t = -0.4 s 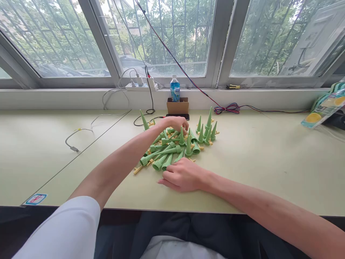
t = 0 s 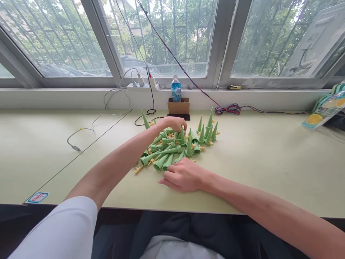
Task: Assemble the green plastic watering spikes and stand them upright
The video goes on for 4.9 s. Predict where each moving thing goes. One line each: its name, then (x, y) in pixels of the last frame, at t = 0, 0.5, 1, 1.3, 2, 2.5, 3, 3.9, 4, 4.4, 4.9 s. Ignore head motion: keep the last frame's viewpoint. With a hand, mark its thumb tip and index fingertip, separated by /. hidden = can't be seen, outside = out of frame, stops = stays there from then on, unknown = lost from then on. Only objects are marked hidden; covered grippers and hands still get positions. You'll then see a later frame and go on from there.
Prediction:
green watering spike with yellow valve: (183, 137) (183, 137) (183, 137) (183, 137) (184, 125) (186, 128) hidden hidden hidden (186, 126) (186, 126)
green watering spike with yellow valve: (189, 146) (189, 146) (189, 146) (189, 146) (189, 146) (189, 146) (189, 146) (188, 142) (188, 142) (189, 139) (190, 136)
left hand: (186, 137)/(185, 133) (185, 137)/(186, 135) (181, 138)/(184, 137) (179, 140)/(184, 138) (189, 125)/(184, 127) (190, 125)/(187, 125) (193, 132)/(195, 131) (188, 127)/(189, 128) (189, 127)/(189, 128) (180, 124)/(184, 121) (174, 133)/(175, 130)
right hand: (161, 182)/(174, 179) (162, 179)/(177, 178) (168, 165)/(179, 167) (169, 164)/(180, 167) (167, 168)/(179, 170) (167, 167)/(180, 171) (198, 136)/(200, 146) (189, 134)/(194, 141) (188, 133)/(193, 140) (190, 131)/(190, 133) (191, 132)/(192, 122)

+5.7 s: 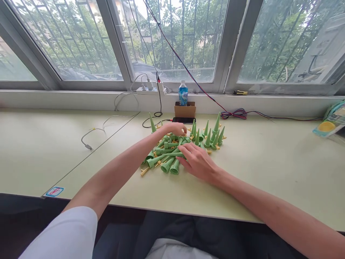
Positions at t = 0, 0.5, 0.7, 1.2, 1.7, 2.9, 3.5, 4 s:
bunch of stacked green spikes: (153, 126) (153, 126) (153, 126) (153, 126) (153, 126) (157, 130) (162, 120) hidden
left hand: (184, 137)/(187, 135) (186, 139)/(188, 139) (187, 139)/(188, 139) (189, 141)/(188, 140) (165, 129)/(156, 132) (166, 134)/(162, 133) (171, 122)/(167, 123) unknown
right hand: (179, 158)/(178, 152) (183, 154)/(181, 152) (183, 153)/(184, 155) (185, 151)/(188, 154) stops

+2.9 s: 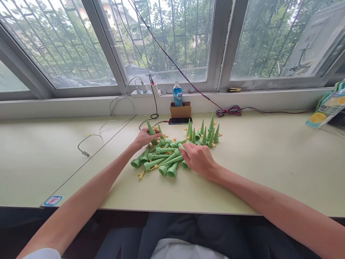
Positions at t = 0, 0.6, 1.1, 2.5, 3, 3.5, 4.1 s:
bunch of stacked green spikes: (154, 132) (158, 121) hidden (170, 124) stops
left hand: (164, 135)/(159, 135) (168, 124)/(163, 124) unknown
right hand: (182, 150)/(187, 153) (182, 150)/(187, 154) (182, 149)/(187, 154) (185, 145)/(191, 153) (185, 146)/(187, 149) (189, 141)/(188, 143) (190, 140)/(187, 141)

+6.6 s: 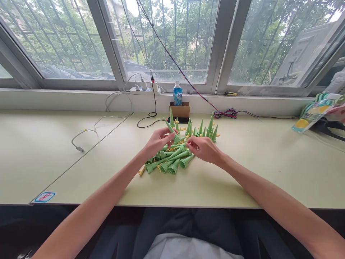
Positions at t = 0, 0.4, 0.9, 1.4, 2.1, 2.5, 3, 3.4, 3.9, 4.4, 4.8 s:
green plastic spike cone: (173, 133) (174, 133) (175, 137) (175, 136) (174, 136) (175, 137) (176, 138) (177, 140) stops
left hand: (178, 135)/(180, 133) (180, 138)/(181, 135) (180, 140)/(183, 140) (179, 138)/(182, 134) (179, 141)/(183, 135) (180, 142)/(182, 138) (181, 142)/(182, 138) (181, 143)/(182, 139) (181, 143)/(182, 141) (180, 143)/(183, 141) (181, 144)/(185, 140)
right hand: (188, 146)/(189, 148) (186, 143)/(183, 142) (187, 142)/(182, 142) (187, 143)/(182, 143) (187, 144)/(181, 144) (187, 143)/(183, 145) (186, 143)/(184, 145) (186, 143)/(184, 145) (186, 141)/(186, 146) (185, 143)/(186, 147) (186, 141)/(188, 148)

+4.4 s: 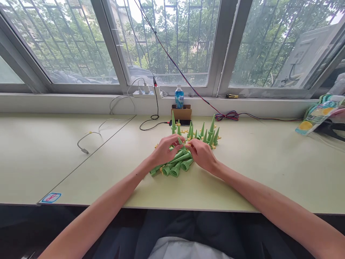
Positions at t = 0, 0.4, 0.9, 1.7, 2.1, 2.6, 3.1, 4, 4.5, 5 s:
left hand: (182, 145)/(185, 144) (183, 146)/(187, 142) (183, 137)/(185, 144) (185, 148)/(185, 139) (185, 147)/(186, 138) (186, 148)/(186, 136) (180, 136)/(180, 144) (185, 147)/(184, 145) (186, 145)/(185, 142) (186, 143)/(182, 147)
right hand: (187, 145)/(188, 149) (188, 144)/(190, 150) (189, 143)/(188, 147) (189, 144)/(192, 151) (190, 144)/(194, 153) (191, 143)/(195, 152) (192, 143)/(192, 148) (190, 145)/(197, 153) (192, 142)/(197, 151) (193, 141)/(192, 146)

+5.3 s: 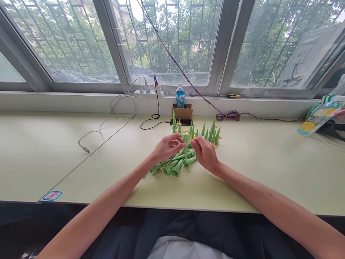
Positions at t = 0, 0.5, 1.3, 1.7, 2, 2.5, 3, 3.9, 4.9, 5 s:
green plastic spike cone: (186, 145) (187, 141) (186, 139) (185, 139) (185, 142) (187, 142) (184, 144) (184, 146) (182, 149) (181, 149)
left hand: (187, 145)/(184, 144) (186, 145)/(188, 138) (184, 138)/(181, 147) (187, 146)/(188, 145) (187, 146)/(188, 145) (184, 141)/(181, 145) (184, 137)/(181, 148) (185, 140)/(183, 148) (184, 143)/(183, 142) (184, 144)/(182, 144)
right hand: (193, 142)/(193, 146) (193, 143)/(198, 152) (193, 142)/(192, 147) (192, 143)/(195, 151) (191, 144)/(197, 152) (192, 141)/(192, 147) (190, 143)/(190, 145) (190, 145)/(188, 146) (189, 146)/(186, 147) (188, 146)/(186, 148)

